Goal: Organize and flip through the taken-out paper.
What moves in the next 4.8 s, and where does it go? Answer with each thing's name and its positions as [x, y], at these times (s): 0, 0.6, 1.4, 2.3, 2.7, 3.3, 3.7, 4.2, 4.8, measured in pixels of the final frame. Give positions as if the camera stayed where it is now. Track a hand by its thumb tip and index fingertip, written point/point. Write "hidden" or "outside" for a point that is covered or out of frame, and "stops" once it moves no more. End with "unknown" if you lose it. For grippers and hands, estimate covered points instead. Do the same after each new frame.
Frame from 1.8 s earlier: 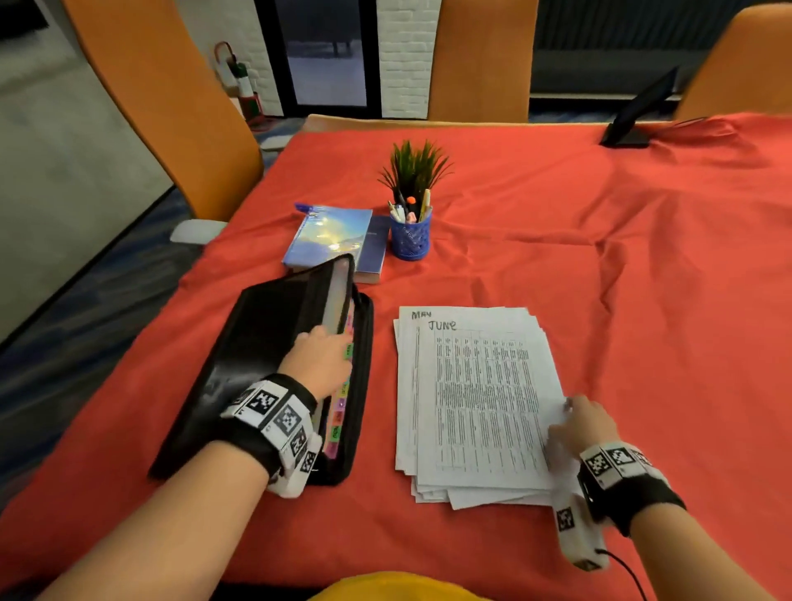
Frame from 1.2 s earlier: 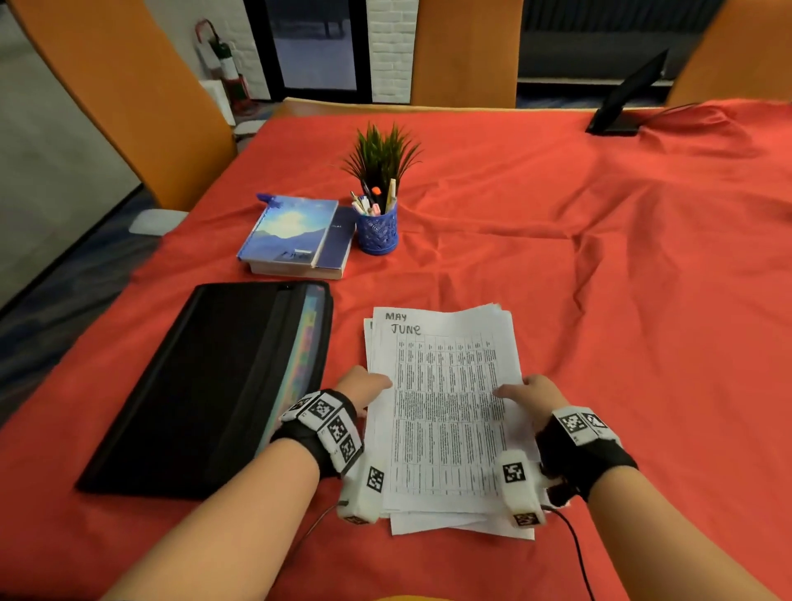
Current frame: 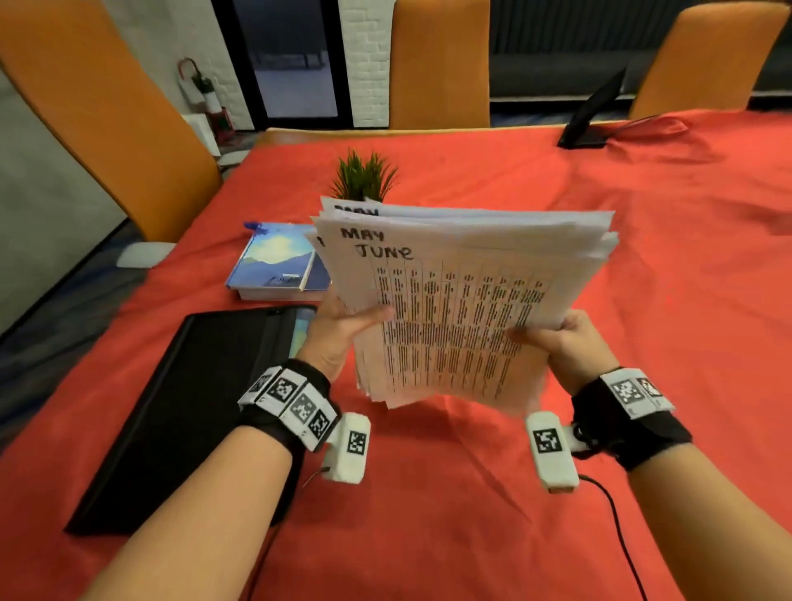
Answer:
stack of printed papers with month labels: [455, 306] [462, 299] [463, 348] [451, 467] [451, 469] [451, 480] stops
left hand: [398, 310]/[385, 276] [404, 293]/[388, 269] [403, 319]/[400, 300] [387, 390]/[378, 360] [388, 378]/[383, 374] [382, 373]/[383, 367] [390, 381]/[391, 372] [379, 372]/[389, 371] [393, 381]/[392, 364]
right hand: [507, 340]/[501, 316] [506, 309]/[513, 293] [496, 342]/[498, 329] [440, 410]/[439, 386] [432, 398]/[430, 356] [436, 406]/[430, 402] [428, 398]/[431, 395] [431, 389]/[420, 367] [448, 410]/[439, 407]

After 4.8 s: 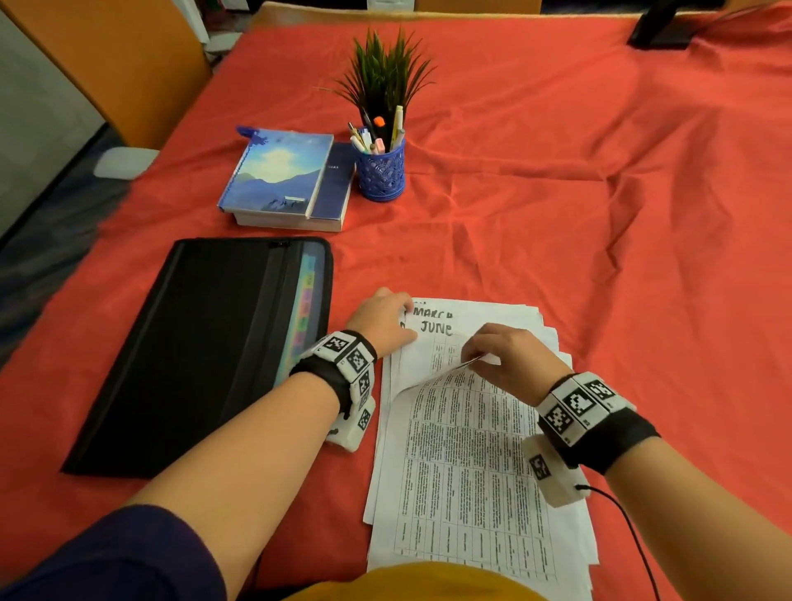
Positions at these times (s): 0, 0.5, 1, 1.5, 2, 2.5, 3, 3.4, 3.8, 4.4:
left hand: [412, 331]/[412, 311] [406, 329]/[418, 329] [403, 315]/[402, 317] [420, 339]/[414, 329] [398, 320]/[410, 312] [397, 306]/[403, 296] [410, 303]/[410, 304] [424, 342]/[423, 322] [411, 323]/[413, 314] [402, 315]/[404, 314]
right hand: [475, 370]/[466, 367] [461, 355]/[453, 349] [469, 365]/[465, 362] [465, 363]/[461, 358] [473, 366]/[455, 342] [469, 376]/[466, 366] [480, 367]/[474, 356] [466, 371]/[459, 358] [467, 367]/[462, 365] [464, 362]/[458, 343]

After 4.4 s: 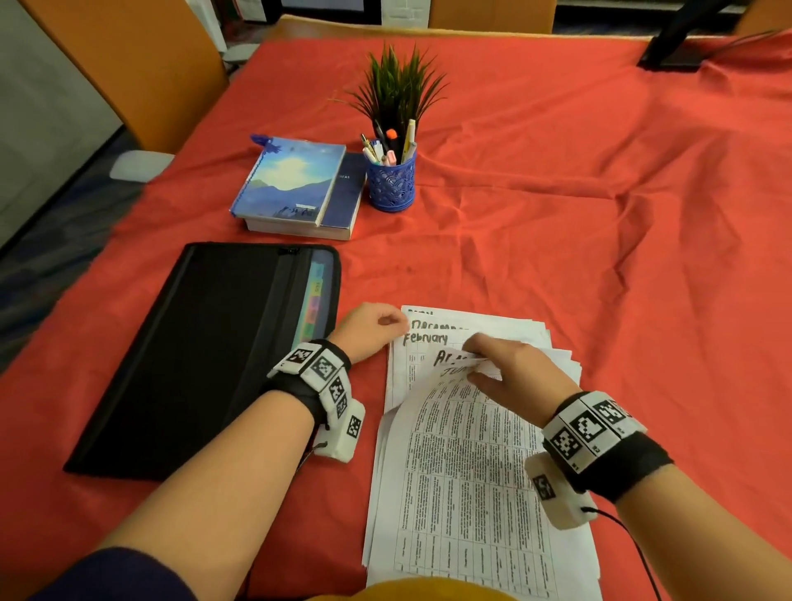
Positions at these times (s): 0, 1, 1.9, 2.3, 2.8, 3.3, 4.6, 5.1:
stack of printed papers with month labels: [476, 451] [479, 451] [481, 453] [481, 455] [481, 454] [481, 454] [482, 466] [497, 461]
printed sheet labeled January: hidden hidden [457, 337] [459, 340] [455, 348] [453, 350] [389, 318] [447, 449]
left hand: [407, 326]/[410, 325] [413, 330]/[417, 317] [434, 345]/[430, 314] [412, 345]/[418, 322] [425, 359]/[419, 322] [426, 354]/[426, 363] [328, 296]/[344, 251] [398, 346]/[408, 346]
right hand: [469, 375]/[463, 356] [475, 386]/[467, 377] [474, 384]/[463, 373] [475, 381]/[465, 370] [475, 386]/[467, 379] [476, 386]/[470, 379] [488, 341]/[487, 334] [489, 325]/[476, 314]

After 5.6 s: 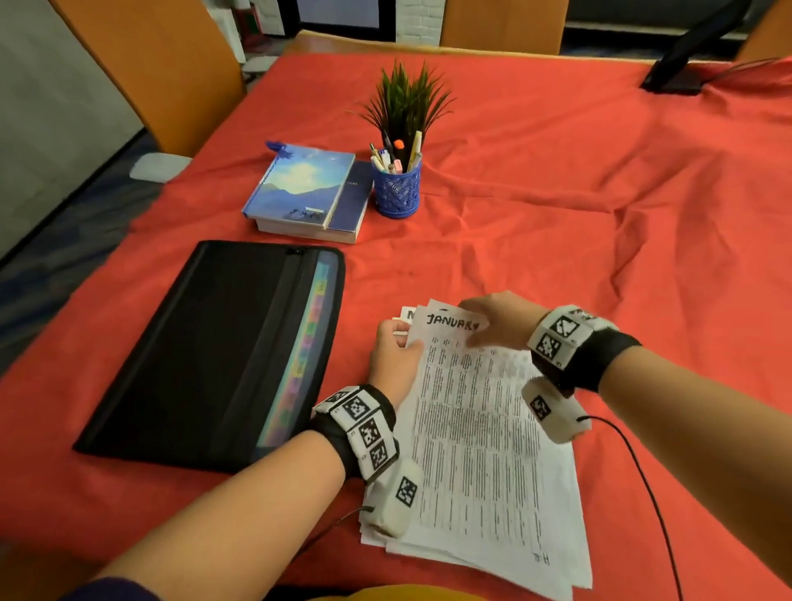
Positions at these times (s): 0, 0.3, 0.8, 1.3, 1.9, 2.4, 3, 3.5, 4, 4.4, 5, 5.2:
left hand: [420, 345]/[414, 328] [391, 333]/[396, 317] [412, 332]/[409, 316] [407, 336]/[413, 326] [424, 352]/[416, 325] [414, 340]/[416, 324] [406, 339]/[405, 326] [420, 355]/[408, 325] [410, 372]/[418, 376] [388, 340]/[386, 329] [409, 337]/[412, 347] [392, 335]/[392, 316]
right hand: [464, 340]/[458, 318] [469, 360]/[458, 352] [468, 373]/[457, 362] [478, 377]/[462, 374] [468, 370]/[464, 358] [477, 375]/[474, 360] [479, 364]/[471, 355] [481, 378]/[467, 367] [485, 388]/[471, 383] [479, 382]/[467, 372] stops

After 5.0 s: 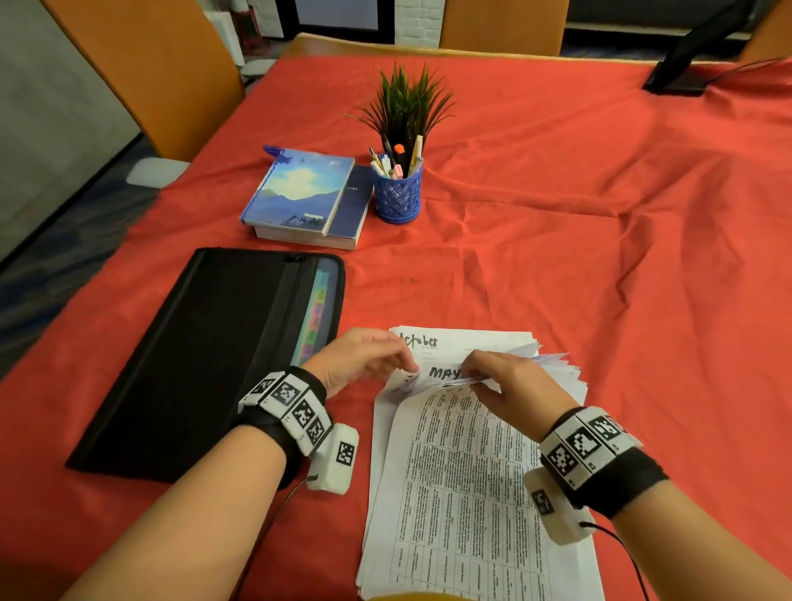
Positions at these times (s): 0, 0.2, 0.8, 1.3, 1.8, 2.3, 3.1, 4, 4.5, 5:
left hand: [411, 348]/[414, 358] [393, 344]/[393, 325] [413, 353]/[410, 328] [414, 362]/[417, 346] [396, 336]/[402, 328] [415, 352]/[417, 319] [420, 358]/[410, 329] [416, 299]/[431, 313] [424, 349]/[435, 333] [426, 361]/[437, 356]
right hand: [476, 384]/[467, 380] [481, 388]/[469, 382] [485, 383]/[473, 377] [485, 391]/[473, 384] [486, 390]/[473, 384] [483, 381]/[475, 374] [505, 395]/[488, 390] [500, 382]/[490, 381] [496, 388]/[486, 380] [500, 394]/[488, 384]

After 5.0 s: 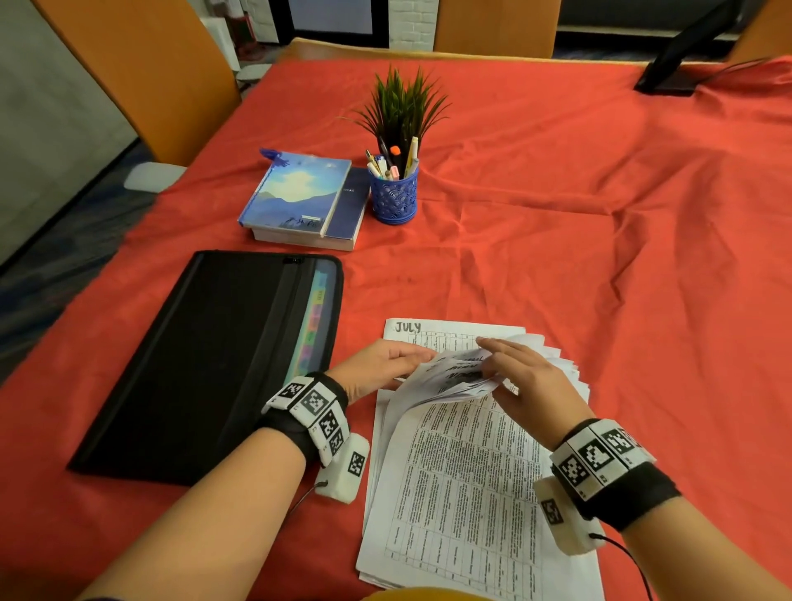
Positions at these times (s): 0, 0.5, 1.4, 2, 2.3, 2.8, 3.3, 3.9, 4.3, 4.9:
left hand: [425, 359]/[436, 354] [417, 349]/[432, 344] [433, 365]/[437, 343] [416, 304]/[410, 294] [427, 343]/[436, 348] [438, 345]/[438, 341] [430, 362]/[429, 341] [407, 313]/[406, 302] [415, 367]/[420, 379] [412, 352]/[414, 336]

